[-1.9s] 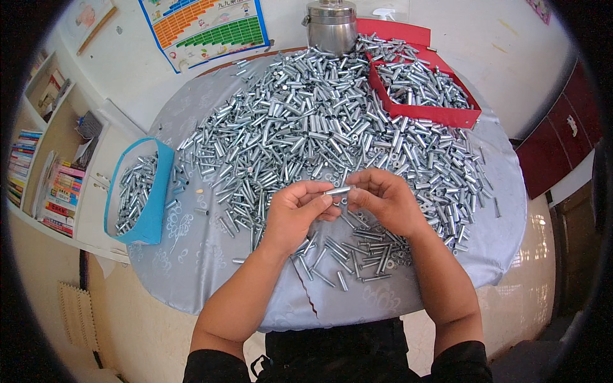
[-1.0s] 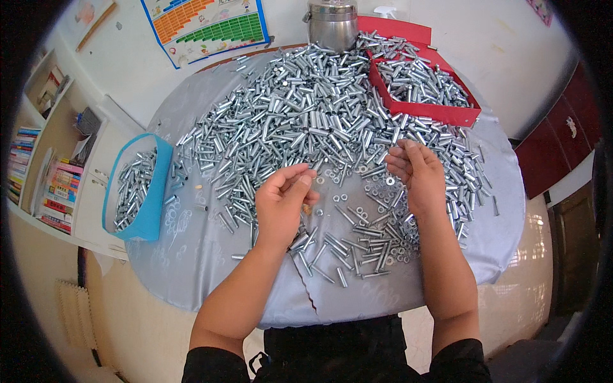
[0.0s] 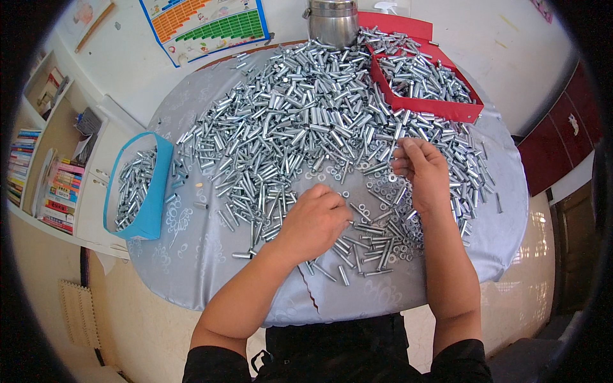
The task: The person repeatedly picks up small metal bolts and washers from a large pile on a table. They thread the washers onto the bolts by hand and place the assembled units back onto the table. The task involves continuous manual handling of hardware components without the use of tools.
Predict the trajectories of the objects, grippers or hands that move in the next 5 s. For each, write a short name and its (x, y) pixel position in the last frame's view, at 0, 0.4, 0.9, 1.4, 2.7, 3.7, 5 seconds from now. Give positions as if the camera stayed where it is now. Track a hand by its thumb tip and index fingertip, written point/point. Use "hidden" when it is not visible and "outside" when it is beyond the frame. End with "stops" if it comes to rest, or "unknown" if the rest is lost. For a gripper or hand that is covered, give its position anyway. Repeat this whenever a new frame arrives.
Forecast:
left hand: (344, 223)/(348, 216) (333, 197)/(334, 185) (325, 189)/(323, 177) (315, 180)/(317, 171) (327, 186)/(331, 177) (319, 183)/(323, 174) (324, 187)/(329, 177)
right hand: (408, 141)/(400, 144) (399, 150)/(394, 145) (390, 164)/(383, 156) (381, 164)/(376, 152) (357, 184)/(354, 180) (400, 179)/(398, 173) (361, 180)/(361, 178)

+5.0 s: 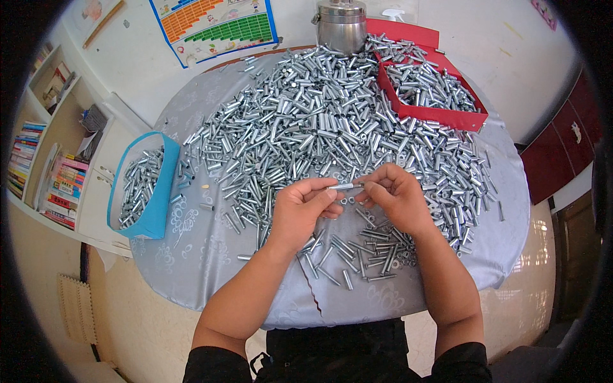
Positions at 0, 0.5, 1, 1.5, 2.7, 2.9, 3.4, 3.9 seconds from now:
right hand: (367, 186)/(367, 185) (362, 193)/(363, 177) (387, 183)/(385, 176) (382, 185)/(378, 183) (386, 190)/(383, 187) (384, 186)/(382, 181) (371, 179)/(365, 181) (366, 184)/(363, 181)

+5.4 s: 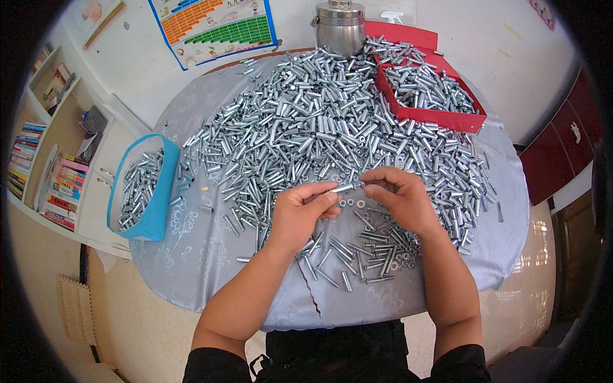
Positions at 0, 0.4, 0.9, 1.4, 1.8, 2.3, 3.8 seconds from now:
left hand: (333, 196)/(335, 186) (335, 198)/(338, 187) (336, 198)/(340, 187) (335, 198)/(339, 187) (333, 197)/(338, 187) (333, 196)/(338, 187) (304, 180)/(305, 169)
right hand: (369, 190)/(365, 181) (365, 190)/(362, 192) (366, 185)/(367, 196) (366, 190)/(366, 193) (364, 193)/(362, 191) (361, 194)/(361, 192) (415, 149)/(402, 154)

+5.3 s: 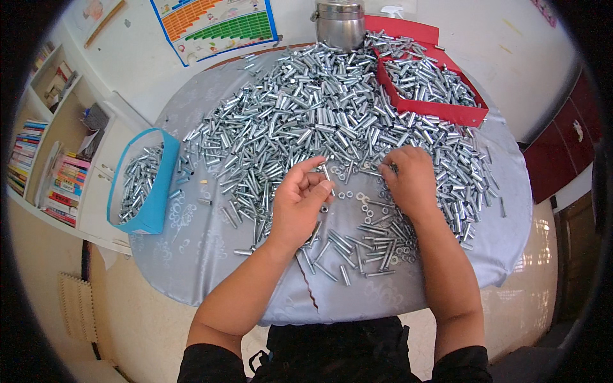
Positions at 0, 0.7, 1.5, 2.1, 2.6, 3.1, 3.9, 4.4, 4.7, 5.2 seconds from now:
silver bolt: (327, 175) (337, 178) (334, 177) (342, 179) (338, 174) (345, 180) (342, 178) stops
silver metal sleeve: hidden (374, 164) (346, 177) hidden hidden hidden hidden hidden hidden hidden
left hand: (328, 185)/(325, 164) (323, 181)/(324, 171) (324, 181)/(326, 170) (329, 186)/(334, 173) (327, 185)/(332, 173) (334, 190)/(339, 177) (330, 185)/(337, 175) stops
right hand: (388, 167)/(389, 162) (379, 161)/(373, 154) (361, 181)/(357, 172) (365, 186)/(365, 178) (365, 200)/(366, 193) (365, 180)/(365, 177) (372, 171)/(367, 165) (390, 183)/(387, 179) (388, 190)/(384, 188) (385, 189)/(380, 185)

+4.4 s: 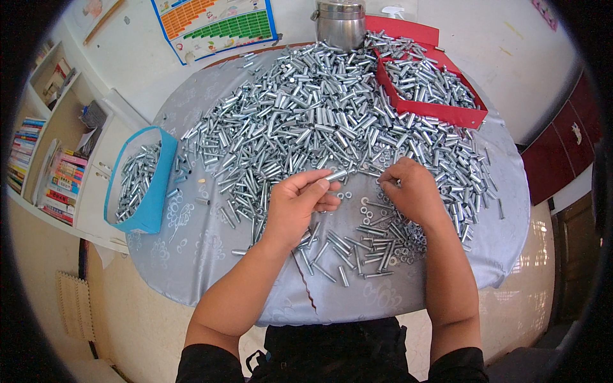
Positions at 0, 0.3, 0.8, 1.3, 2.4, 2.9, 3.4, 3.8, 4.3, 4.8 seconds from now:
right hand: (389, 184)/(386, 180) (387, 191)/(383, 189) (384, 189)/(379, 186) (379, 188)/(376, 182) (359, 192)/(358, 181) (365, 182)/(365, 172) (363, 183)/(360, 174) (366, 177)/(366, 186) (362, 183)/(361, 180) (362, 184)/(360, 179)

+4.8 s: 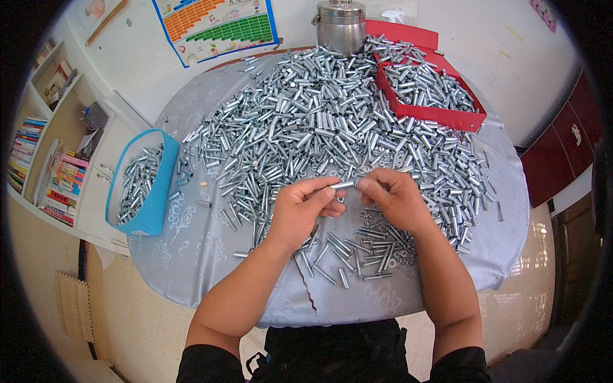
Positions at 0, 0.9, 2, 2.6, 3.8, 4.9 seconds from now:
left hand: (331, 190)/(338, 180) (331, 191)/(338, 180) (299, 172)/(301, 160) (290, 200)/(298, 192) (317, 188)/(323, 179) unknown
right hand: (362, 187)/(360, 182) (361, 188)/(361, 189) (410, 146)/(398, 153) (401, 151)/(392, 157) (408, 163)/(404, 163) (376, 190)/(372, 179)

